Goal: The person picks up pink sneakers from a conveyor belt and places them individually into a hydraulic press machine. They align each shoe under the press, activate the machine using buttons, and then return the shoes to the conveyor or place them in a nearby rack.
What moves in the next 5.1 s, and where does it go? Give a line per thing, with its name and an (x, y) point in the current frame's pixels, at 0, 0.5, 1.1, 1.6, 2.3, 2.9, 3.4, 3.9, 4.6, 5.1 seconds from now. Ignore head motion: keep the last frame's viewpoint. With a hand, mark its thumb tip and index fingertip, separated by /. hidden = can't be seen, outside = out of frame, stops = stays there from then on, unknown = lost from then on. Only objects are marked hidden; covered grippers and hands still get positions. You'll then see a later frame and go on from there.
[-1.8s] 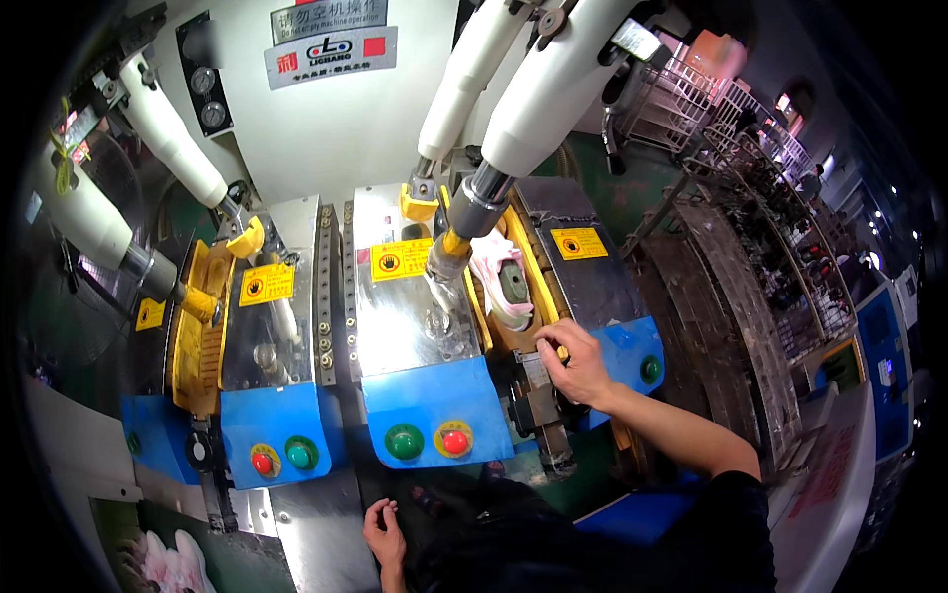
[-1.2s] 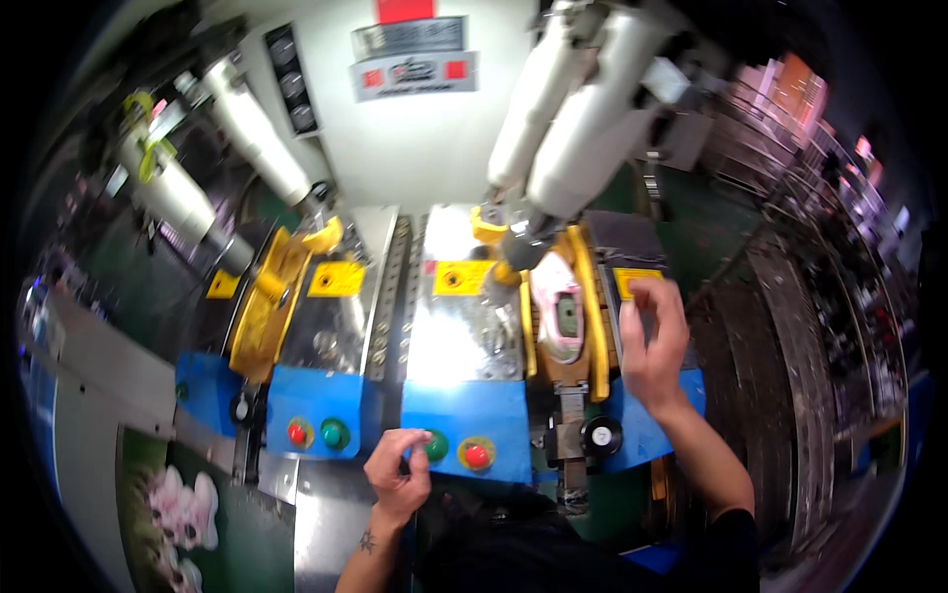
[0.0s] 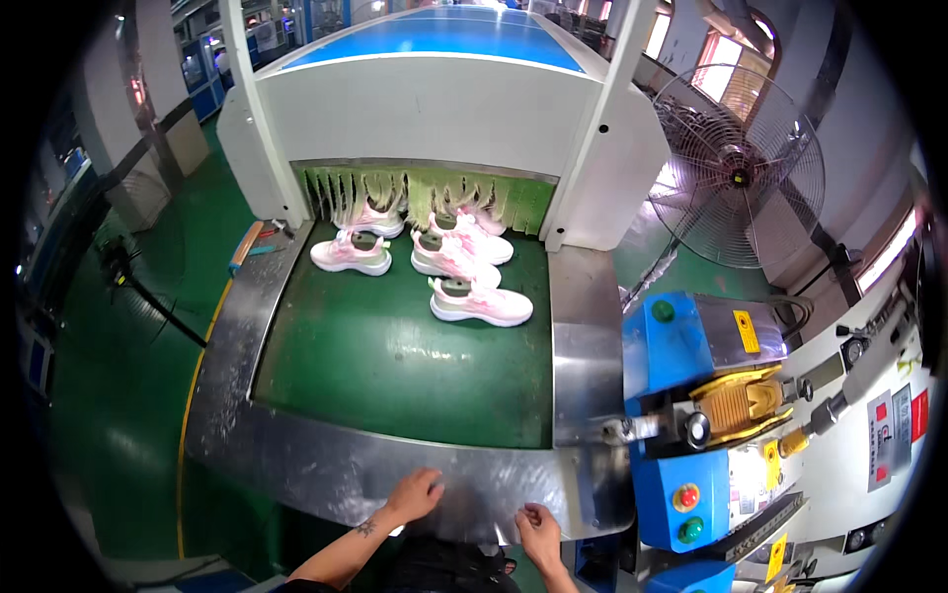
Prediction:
pink sneaker: (480, 304) (485, 317) (421, 446) (553, 501) (724, 431) (731, 411) (745, 398) stops
left hand: (440, 487)/(437, 472) (383, 380)/(370, 359) (422, 417)/(438, 442) (521, 505)/(545, 503) (561, 490)/(569, 471) (505, 516)/(524, 503) (559, 419)/(552, 408) (602, 413)/(602, 402) (608, 401)/(611, 397) (607, 487)/(614, 480)
right hand: (516, 511)/(525, 500) (482, 331)/(479, 298) (442, 485)/(431, 433) (519, 576)/(582, 539) (745, 431)/(734, 431) (732, 405)/(749, 414) (721, 396)/(742, 401) (647, 401)/(654, 383) (659, 443)/(685, 415) (635, 532)/(667, 518)

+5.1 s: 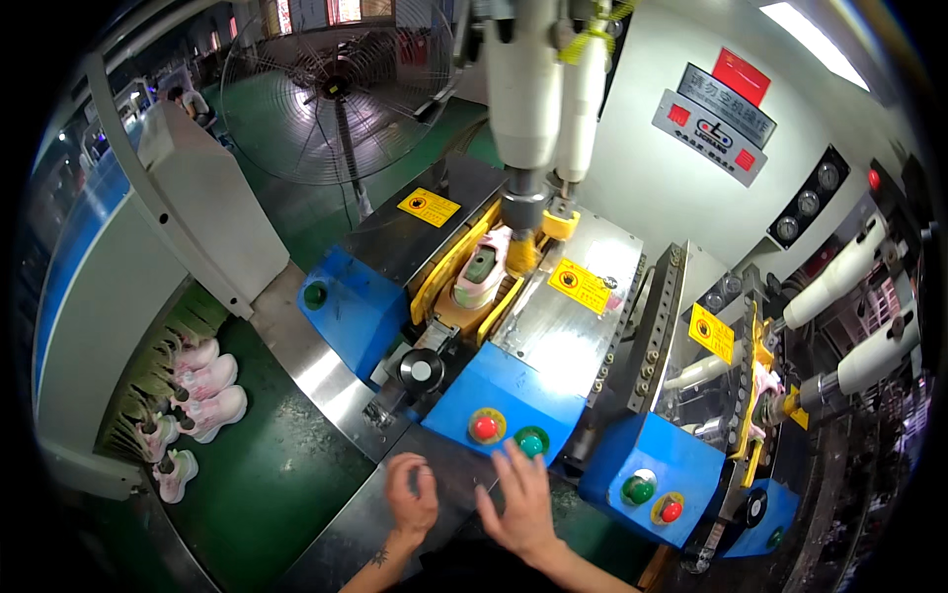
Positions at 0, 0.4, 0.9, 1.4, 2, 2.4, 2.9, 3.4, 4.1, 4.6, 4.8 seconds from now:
pink sneaker: (763, 393) (763, 393) (763, 393) (763, 393) (763, 393) (763, 393) (763, 393) (763, 393) (763, 393) (721, 402) (722, 403)
pink sneaker: (175, 474) (175, 474) (175, 474) (175, 474) (175, 474) (175, 474) (202, 504) (292, 560) (669, 561) (732, 546) (744, 540)
left hand: (423, 473)/(422, 464) (455, 559)/(452, 543) (433, 535)/(436, 520) (454, 573)/(455, 551) (389, 577)/(376, 567) (262, 536)/(244, 536) (260, 542)/(243, 540) (282, 562)/(293, 534) (603, 567)/(595, 527) (712, 402)/(706, 368) (729, 389)/(720, 367)
right hand: (480, 494)/(497, 458) (452, 581)/(447, 560) (427, 569)/(424, 546) outside/(443, 573) outside/(388, 580) (234, 509)/(224, 476) (218, 507)/(219, 485) outside/(324, 572) (658, 591)/(666, 567) outside/(726, 568) (734, 579)/(748, 554)

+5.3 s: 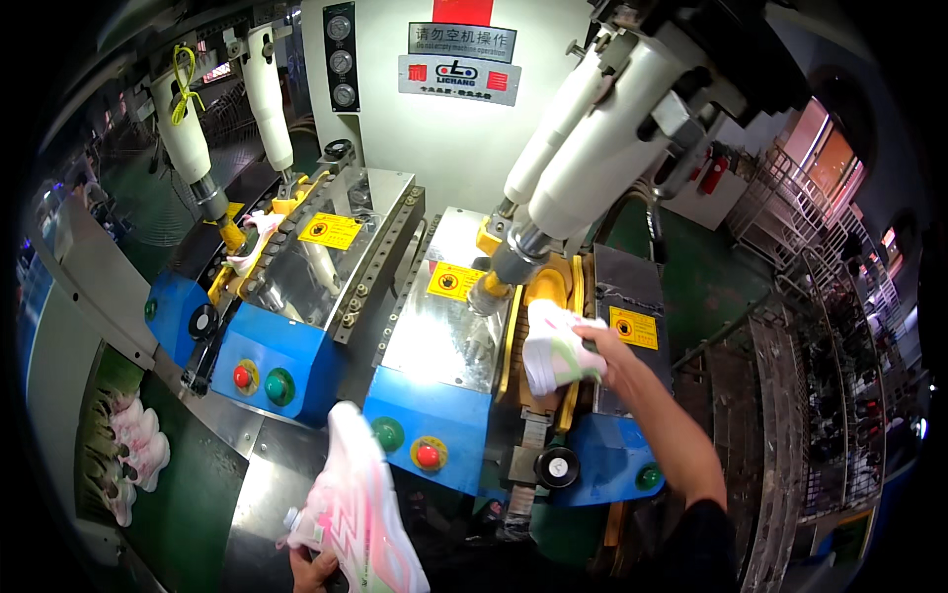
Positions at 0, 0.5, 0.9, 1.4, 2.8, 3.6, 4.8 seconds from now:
pink sneaker: (355, 511) (340, 518) (347, 522) (331, 530) (241, 510) stops
pink sneaker: (255, 242) (255, 242) (255, 242) (255, 242) (255, 242) (255, 242) (237, 256)
pink sneaker: (560, 345) (544, 326) (536, 329) (549, 312) stops
pink sneaker: (151, 460) hidden hidden hidden (153, 465) (128, 532) (248, 369)
left hand: (339, 557)/(333, 528) (310, 539)/(312, 535) (319, 537)/(318, 530) (312, 545)/(313, 536) (235, 576)/(231, 574) (138, 549)/(150, 531) (239, 260)/(250, 250)
right hand: (578, 330)/(574, 325) (539, 328)/(567, 315) (531, 335)/(561, 319) (359, 422)/(368, 382) (164, 475)/(149, 447) (171, 561)/(151, 512) (264, 417)/(284, 406)

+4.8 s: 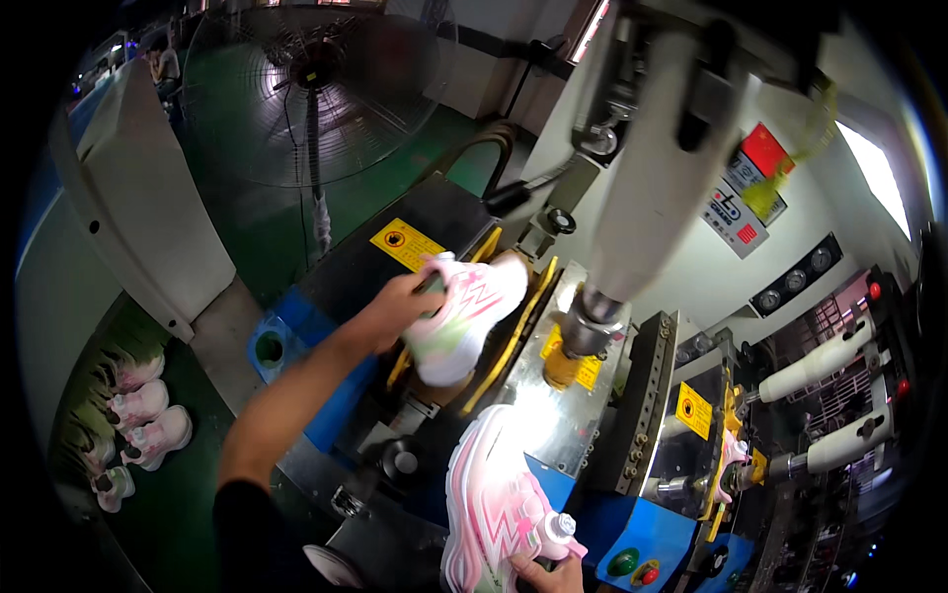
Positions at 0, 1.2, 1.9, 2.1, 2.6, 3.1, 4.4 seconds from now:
pink sneaker: (332, 568) (332, 568) (332, 568) (332, 568) (332, 568) (332, 568) outside
pink sneaker: (462, 314) (258, 481) outside outside outside outside hidden
pink sneaker: (504, 511) (480, 340) (480, 340) (480, 340) (480, 340) (480, 340) hidden
left hand: (441, 307)/(449, 290) (248, 541)/(243, 512) outside outside outside outside outside
right hand: (512, 562)/(520, 540) (447, 395)/(484, 349) outside outside outside outside outside

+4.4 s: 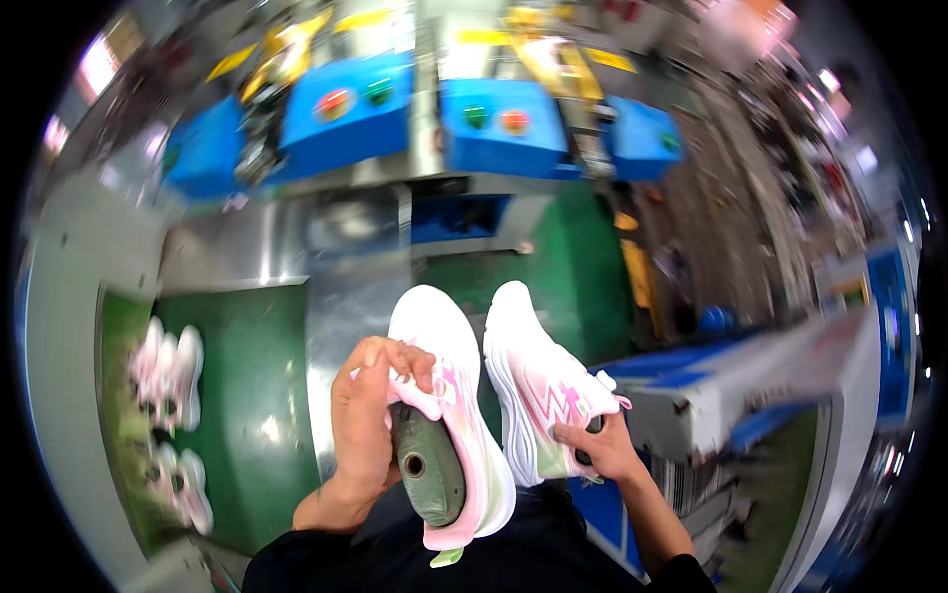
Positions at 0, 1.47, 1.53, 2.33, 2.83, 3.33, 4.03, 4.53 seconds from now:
pink sneaker: (545, 393) (615, 403) (618, 414) (696, 565) (711, 568) (725, 561) hidden hidden
pink sneaker: (449, 423) (518, 400) (518, 401) (688, 524) (712, 474) (721, 464) hidden hidden
left hand: (373, 351)/(401, 376) (554, 308)/(544, 324) (555, 313)/(554, 323) (702, 501)/(686, 494) (737, 459)/(730, 461) (700, 482)/(724, 451) (368, 419)/(359, 415) (303, 490)/(294, 505)
right hand: (555, 434)/(564, 396) (632, 468)/(637, 459) (627, 475)/(630, 463) (701, 555)/(697, 574) (729, 556)/(730, 548) (733, 561)/(744, 549) (423, 444)/(410, 428) (219, 478)/(194, 463)

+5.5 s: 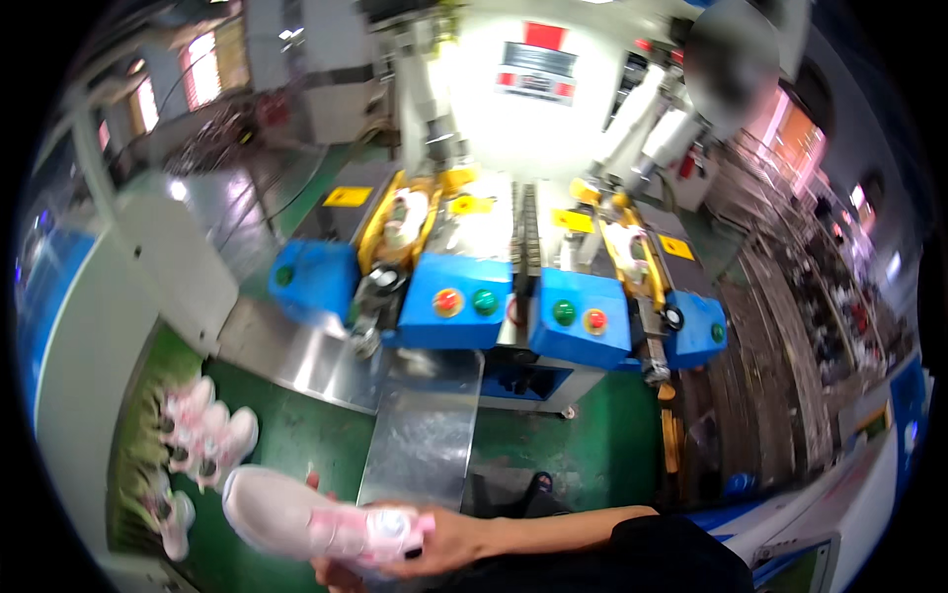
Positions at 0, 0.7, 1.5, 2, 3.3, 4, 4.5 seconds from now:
pink sneaker: (633, 255) (633, 255) (622, 325) (523, 446) (478, 466) (390, 478) (379, 477)
pink sneaker: (318, 526) (728, 319) (683, 270) (636, 252) (623, 239) hidden hidden
left hand: (336, 544)/(332, 487) (652, 286)/(614, 261) (625, 363)/(588, 341) (526, 447)/(502, 451) (487, 485)/(470, 483) (394, 516)/(369, 520) (305, 567)/(284, 566)
right hand: (389, 569)/(363, 520) (732, 384)/(721, 360) (689, 287)/(675, 287) (629, 256)/(632, 253) (509, 398)/(501, 375) (370, 475)/(354, 452) (262, 471)/(249, 449)

